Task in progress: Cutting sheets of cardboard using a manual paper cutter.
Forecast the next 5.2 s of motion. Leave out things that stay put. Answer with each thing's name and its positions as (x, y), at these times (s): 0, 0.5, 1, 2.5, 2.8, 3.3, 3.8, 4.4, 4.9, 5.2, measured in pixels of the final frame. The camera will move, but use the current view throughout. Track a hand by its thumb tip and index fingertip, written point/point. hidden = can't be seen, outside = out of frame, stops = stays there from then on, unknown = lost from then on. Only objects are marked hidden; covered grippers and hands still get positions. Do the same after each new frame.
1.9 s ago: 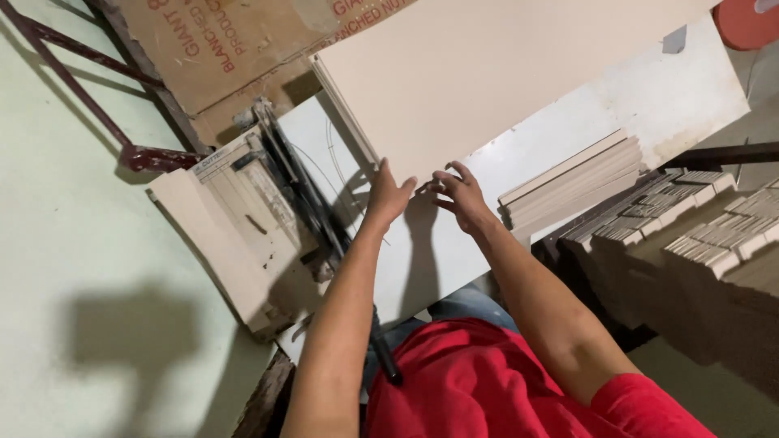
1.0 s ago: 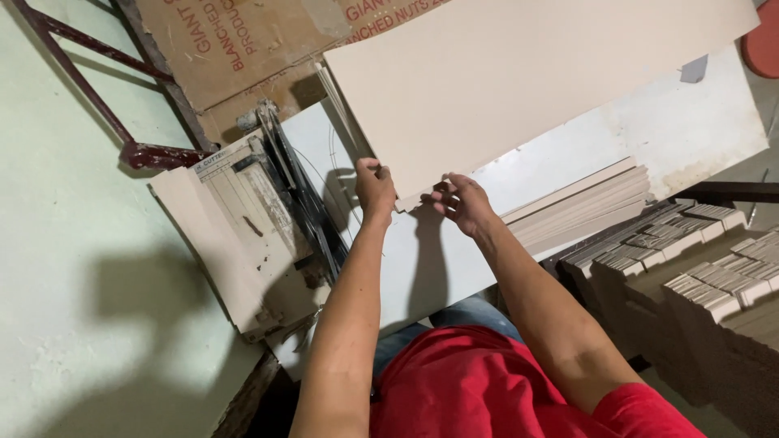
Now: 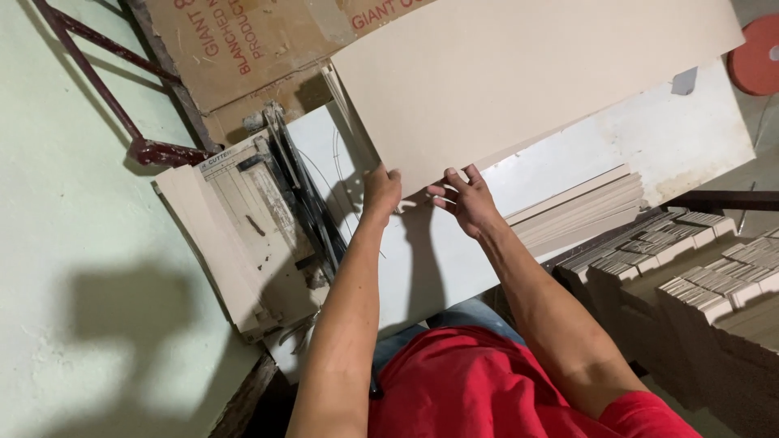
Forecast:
large beige cardboard sheet: (536, 73) (534, 73) (545, 72) (519, 143) (501, 128) (480, 132) (466, 133) (500, 120) (490, 124) (470, 131)
paper cutter blade arm with black handle: (335, 270) (335, 270) (335, 270) (335, 270) (335, 270) (335, 270) (362, 291) stops
narrow cardboard strip: hidden hidden hidden hidden hidden hidden (303, 198) (258, 220) (238, 217) (238, 217)
left hand: (395, 169)/(387, 166) (399, 171)/(384, 168) (408, 165)/(402, 166) (315, 288)/(310, 274) (320, 254)/(304, 226) (333, 250)/(309, 208) (332, 248)/(309, 204) (306, 264)/(306, 259) (335, 250)/(311, 213) (336, 253)/(310, 207)
right hand: (448, 169)/(451, 167) (449, 172)/(450, 169) (444, 171)/(442, 187) (432, 251)/(436, 255) (421, 232)/(423, 232) (374, 275)/(385, 269) (371, 327)/(376, 284) (438, 214)/(453, 224) (412, 234)/(414, 233) (379, 260)/(391, 273)

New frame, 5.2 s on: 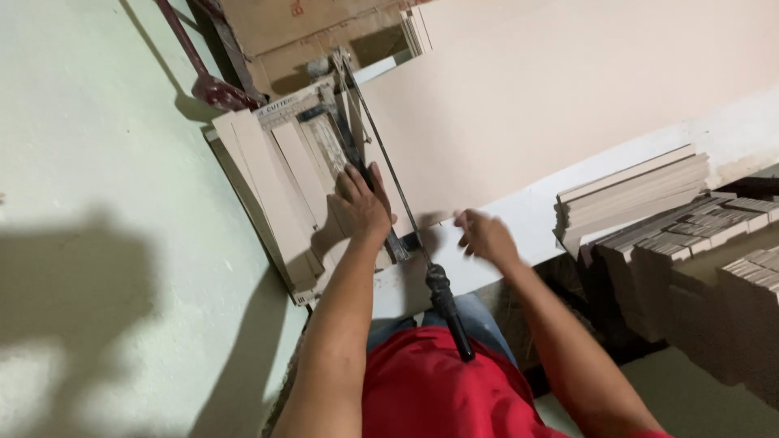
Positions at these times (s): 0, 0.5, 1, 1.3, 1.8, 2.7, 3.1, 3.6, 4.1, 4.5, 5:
large beige cardboard sheet: (572, 95) (579, 102) (570, 103) (570, 103) (585, 119) (568, 115) (567, 116) (586, 112) (578, 124) (561, 117) (554, 105)
narrow cardboard strip: hidden (373, 159) (363, 192) (307, 170) (304, 171) (300, 175) (300, 175) hidden hidden hidden hidden
narrow cardboard strip: hidden hidden hidden hidden hidden hidden (371, 165) (321, 189) (315, 177) stops
left hand: (395, 221)/(371, 171) (392, 218)/(370, 166) (393, 249)/(394, 253) (351, 235)/(356, 231) (357, 235)/(349, 208) (394, 228)/(371, 175) (396, 216)/(383, 175) (350, 251)/(350, 244) (382, 208)/(369, 188) (393, 213)/(371, 174) (388, 218)/(367, 170)
right hand: (451, 229)/(458, 243) (435, 289)/(436, 251) (413, 237)/(410, 215) (416, 242)/(409, 227) (498, 213)/(507, 214) (425, 311)/(431, 264) (425, 313)/(440, 260) (504, 198)/(510, 206) (492, 225)/(492, 225) (474, 217)/(473, 220) (426, 279)/(432, 249)

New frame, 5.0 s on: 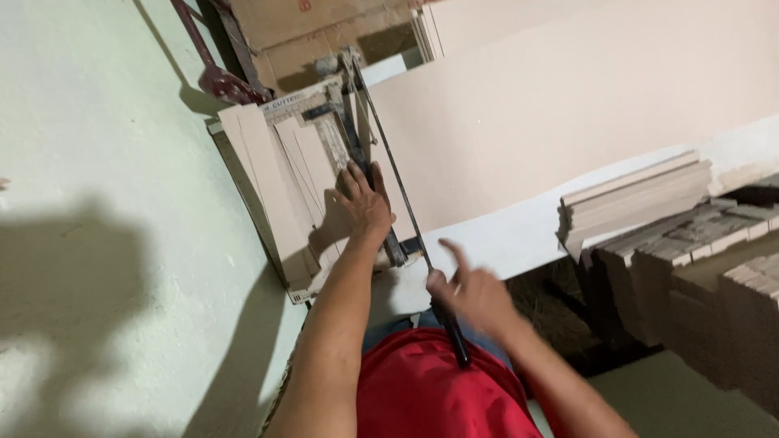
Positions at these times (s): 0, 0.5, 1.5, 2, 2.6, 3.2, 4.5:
large beige cardboard sheet: (566, 107) (582, 109) (570, 122) (573, 111) (578, 123) (569, 140) (572, 115)
narrow cardboard strip: hidden (376, 156) (314, 172) (314, 172) (314, 172) hidden hidden
narrow cardboard strip: hidden hidden hidden hidden (375, 167) (322, 180) (318, 171)
left hand: (391, 217)/(372, 168) (393, 217)/(378, 171) (394, 214)/(376, 173) (395, 221)/(371, 172) (400, 211)/(397, 186) (350, 221)/(356, 210) (398, 215)/(387, 180)
right hand: (430, 279)/(436, 249) (427, 301)/(438, 263) (486, 220)/(486, 221) (425, 294)/(440, 253) (450, 301)/(452, 258) (493, 236)/(498, 236) (423, 313)/(437, 270)

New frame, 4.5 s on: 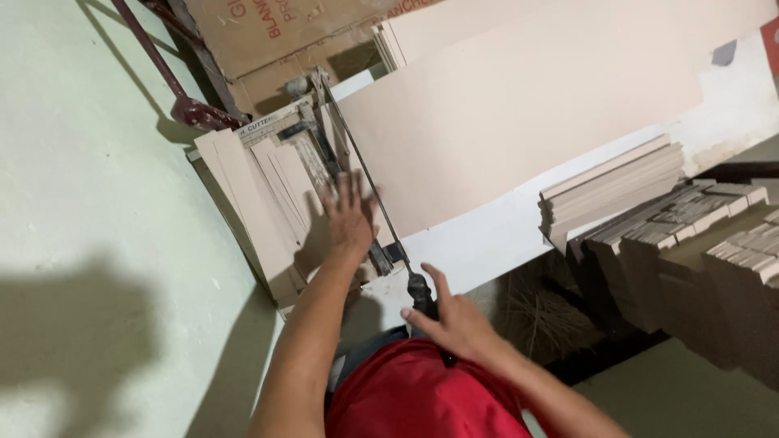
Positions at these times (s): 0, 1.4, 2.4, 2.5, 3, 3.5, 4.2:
large beige cardboard sheet: (529, 112) (505, 123) (520, 124) (520, 124) (533, 147) (503, 126) (507, 124)
narrow cardboard strip: (353, 164) (298, 187) (298, 187) (298, 187) hidden hidden hidden
narrow cardboard strip: hidden hidden (356, 170) (354, 175) (303, 198) (299, 188) (299, 188)
left hand: (381, 225)/(367, 192) (380, 236)/(353, 185) (390, 233)/(363, 191) (400, 233)/(381, 217) (336, 249)/(337, 240) (377, 233)/(355, 193) (379, 237)/(355, 187)
right hand: (407, 317)/(419, 274) (439, 247)/(439, 252) (413, 325)/(425, 270) (423, 302)/(428, 265) (483, 231)/(488, 238) (452, 221)/(453, 229) (423, 304)/(418, 264)

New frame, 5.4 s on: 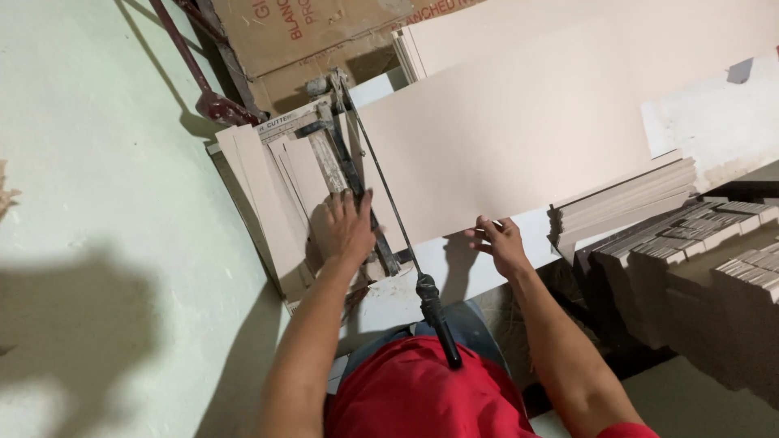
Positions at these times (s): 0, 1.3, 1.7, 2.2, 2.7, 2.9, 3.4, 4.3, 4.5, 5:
large beige cardboard sheet: (505, 144) (510, 132) (515, 157) (497, 164) (490, 143) (494, 141) (498, 145) (485, 152) (485, 142) (490, 141)
narrow cardboard strip: hidden (344, 191) (313, 188) (309, 185) (309, 185) (309, 185) (309, 185) hidden hidden hidden
narrow cardboard strip: hidden hidden hidden hidden hidden hidden (368, 174) (306, 185) stops
left hand: (377, 227)/(367, 196) (379, 244)/(376, 238) (361, 235)/(357, 212) (376, 223)/(362, 188) (386, 231)/(364, 183) (387, 231)/(365, 184) (393, 229)/(391, 210) (385, 225)/(367, 189) (388, 233)/(364, 191) (388, 234)/(366, 183)
right hand: (480, 216)/(481, 217) (491, 201)/(503, 210) (497, 232)/(502, 239) (478, 239)/(478, 247) (448, 244)/(448, 241) (406, 314)/(422, 266) (417, 301)/(428, 271) (464, 225)/(466, 232) (449, 233)/(449, 246) (427, 297)/(426, 258)

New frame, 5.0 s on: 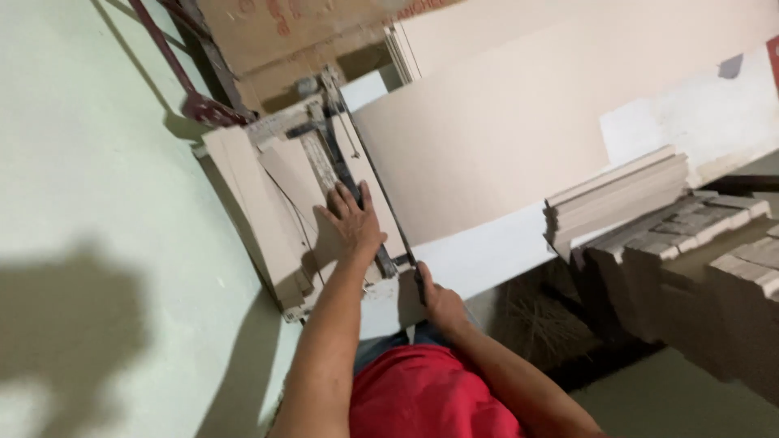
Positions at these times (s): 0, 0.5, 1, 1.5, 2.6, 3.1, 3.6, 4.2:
large beige cardboard sheet: (487, 140) (489, 139) (483, 160) (472, 147) (480, 141) (516, 145) (638, 109) (557, 123)
narrow cardboard strip: (366, 176) (353, 202) (315, 184) (315, 190) hidden hidden hidden hidden
narrow cardboard strip: hidden hidden hidden hidden (327, 198) (318, 194) (318, 194) (314, 182)
left hand: (386, 236)/(362, 185) (388, 255)/(388, 258) (371, 230)/(357, 199) (386, 234)/(361, 190) (364, 259)/(365, 254) (338, 241)/(343, 214) (353, 219)/(334, 196) (331, 203)/(289, 184)
right hand: (427, 299)/(425, 260) (480, 227)/(498, 224) (473, 239)/(474, 243) (427, 282)/(434, 261) (482, 230)/(482, 229) (570, 193)/(581, 192) outside (553, 188)/(566, 198)

